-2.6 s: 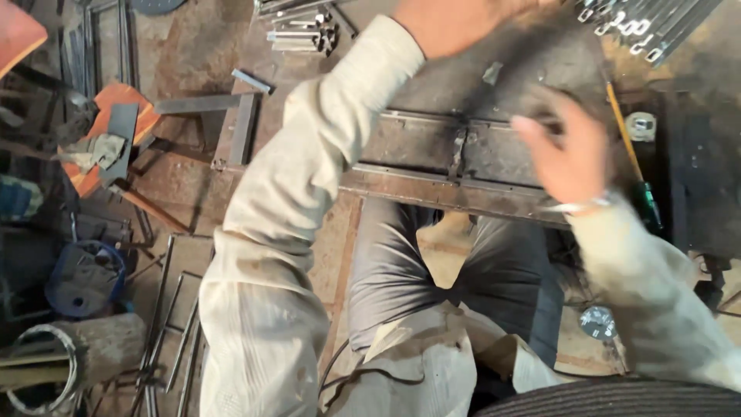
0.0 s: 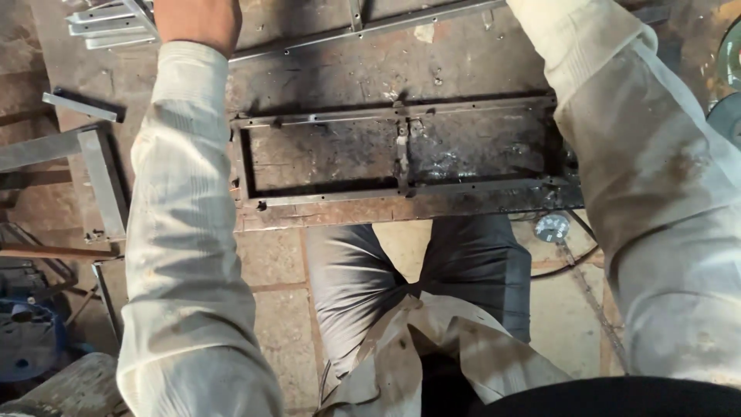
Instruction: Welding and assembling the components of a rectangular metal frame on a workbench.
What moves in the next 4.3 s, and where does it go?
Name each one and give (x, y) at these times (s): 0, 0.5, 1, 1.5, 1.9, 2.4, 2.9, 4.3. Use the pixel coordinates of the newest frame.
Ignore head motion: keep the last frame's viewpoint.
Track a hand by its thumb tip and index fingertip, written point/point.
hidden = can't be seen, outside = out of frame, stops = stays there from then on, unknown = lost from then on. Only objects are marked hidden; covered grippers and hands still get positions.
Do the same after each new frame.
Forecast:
MIG welding torch: hidden hidden (639, 203) (668, 309) (638, 203) (611, 134) (599, 128) (592, 125)

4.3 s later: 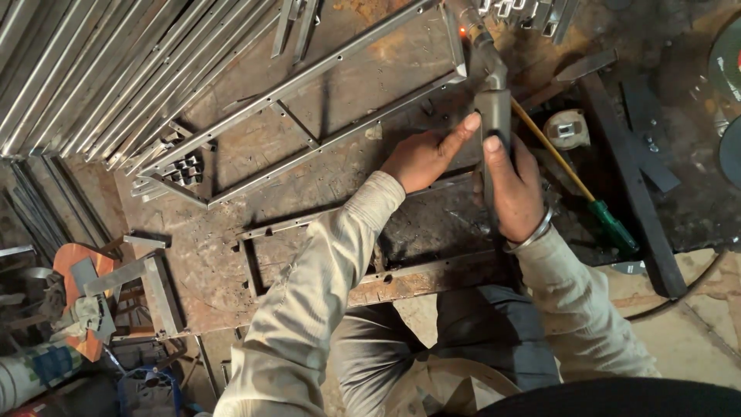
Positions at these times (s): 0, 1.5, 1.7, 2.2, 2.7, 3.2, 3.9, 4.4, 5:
MIG welding torch: (493, 122) (490, 121) (492, 122) (486, 123) (485, 125) (480, 123) stops
left hand: (471, 124)/(465, 139) (465, 125)/(456, 142) (466, 125)/(456, 149) (462, 127)/(449, 151) (462, 129)/(449, 154) (458, 127)/(452, 140) (457, 127)/(442, 157) (455, 128)/(446, 151) (455, 133)/(443, 151)
right hand: (493, 140)/(479, 140) (488, 139)/(473, 140) (489, 142)/(474, 142) (487, 142)/(471, 143) (484, 144)/(470, 148) (479, 140)/(464, 145) (479, 142)/(465, 147) stops

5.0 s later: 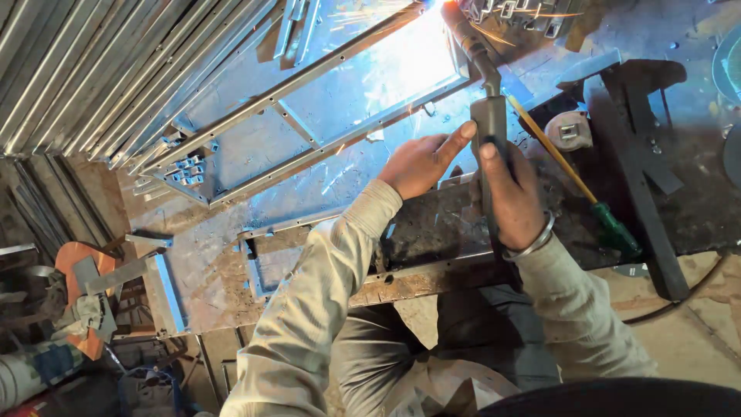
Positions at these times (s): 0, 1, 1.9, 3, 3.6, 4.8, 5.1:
MIG welding torch: (490, 127) (527, 159) (507, 150) (507, 149) stops
left hand: (467, 133)/(453, 152) (511, 156)/(465, 165) (495, 154)/(454, 171) (497, 155)/(453, 171) (500, 153)/(456, 173) (502, 152)/(459, 168) (503, 146)/(461, 163)
right hand: (490, 147)/(475, 154) (525, 173)/(505, 176) (508, 163)/(490, 173) (510, 160)/(488, 175) (510, 161)/(488, 178) (513, 160)/(493, 180) (513, 156)/(493, 177)

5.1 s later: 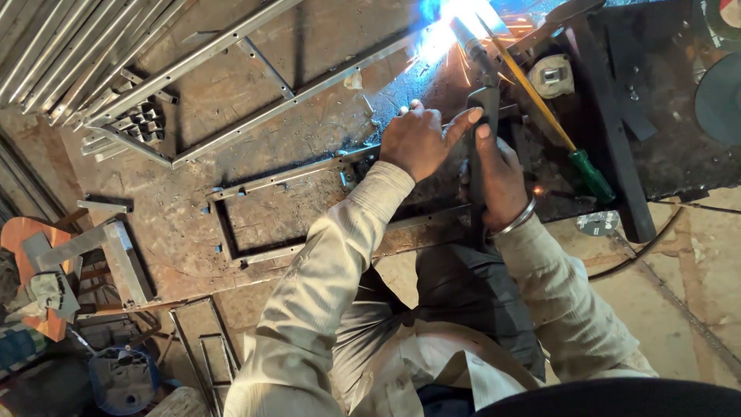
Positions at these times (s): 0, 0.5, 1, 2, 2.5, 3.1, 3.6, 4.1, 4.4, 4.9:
MIG welding torch: (484, 116) (503, 126) (201, 129) (210, 143) stops
left hand: (476, 117)/(429, 133) (407, 143)/(402, 113) (163, 168)/(206, 150) (185, 152)/(214, 162) (184, 153)/(215, 161) (175, 156)/(209, 159) (179, 154)/(212, 158) (184, 152)/(217, 161) (182, 154)/(213, 159) (176, 158)/(205, 156)
right hand: (488, 128)/(464, 150) (514, 141)/(487, 146) (213, 148)/(239, 149) (217, 162)/(236, 158) (213, 162)/(235, 154) stops

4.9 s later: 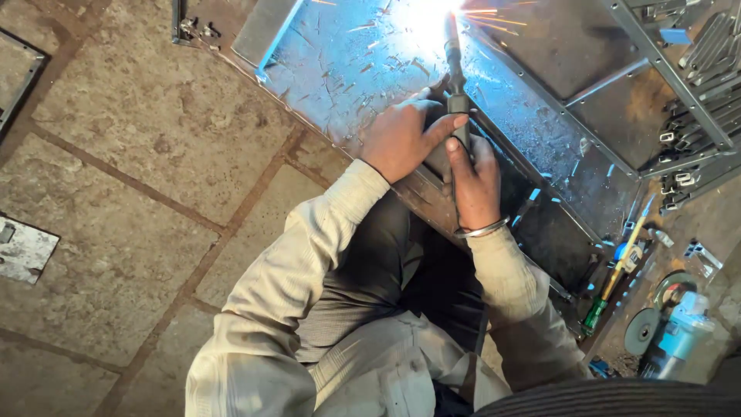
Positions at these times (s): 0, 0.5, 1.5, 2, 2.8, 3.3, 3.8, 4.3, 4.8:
MIG welding torch: (459, 120) (458, 119) (457, 120) (521, 91) (512, 84) (516, 85) (512, 83) stops
left hand: (462, 119)/(438, 120) (464, 120)/(435, 121) (461, 121)/(434, 120) (500, 113)/(449, 118) (488, 103)/(470, 102) (495, 104)/(472, 102) (487, 104)/(463, 102) (487, 102)/(461, 106) (486, 103)/(465, 100)
right hand: (450, 142)/(449, 143) (450, 141)/(449, 144) (448, 142)/(449, 145) (511, 119)/(494, 119) (496, 105)/(489, 113) (504, 108)/(490, 111) (500, 107)/(488, 111) stops

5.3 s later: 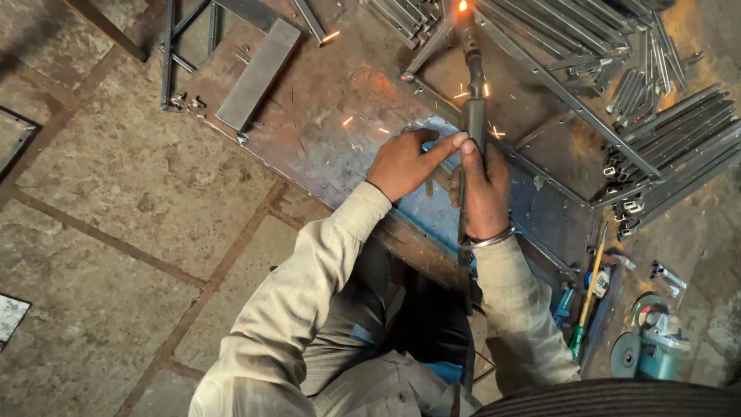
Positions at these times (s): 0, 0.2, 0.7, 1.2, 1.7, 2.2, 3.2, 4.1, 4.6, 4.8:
rectangular steel tube frame with crossbar: (542, 130) (542, 130) (542, 130) (542, 130) (542, 130) (542, 130) (542, 130) hidden hidden (525, 126)
MIG welding torch: (475, 124) (474, 124) (476, 125) (474, 126) (474, 126) (472, 128) (505, 213) (530, 222) (524, 214) (514, 211)
left hand: (460, 140)/(439, 143) (460, 140)/(435, 144) (461, 141)/(444, 141) (458, 142)/(433, 141) (458, 142)/(435, 143) (458, 145)/(435, 147) (498, 215)/(443, 217) unknown
right hand: (469, 143)/(459, 150) (468, 143)/(460, 151) (469, 143)/(458, 150) (468, 145)/(457, 147) (467, 145)/(457, 147) (467, 147)/(457, 152) (504, 223)/(484, 222) (532, 233)/(509, 228) (525, 226)/(504, 224) (518, 221)/(495, 219)

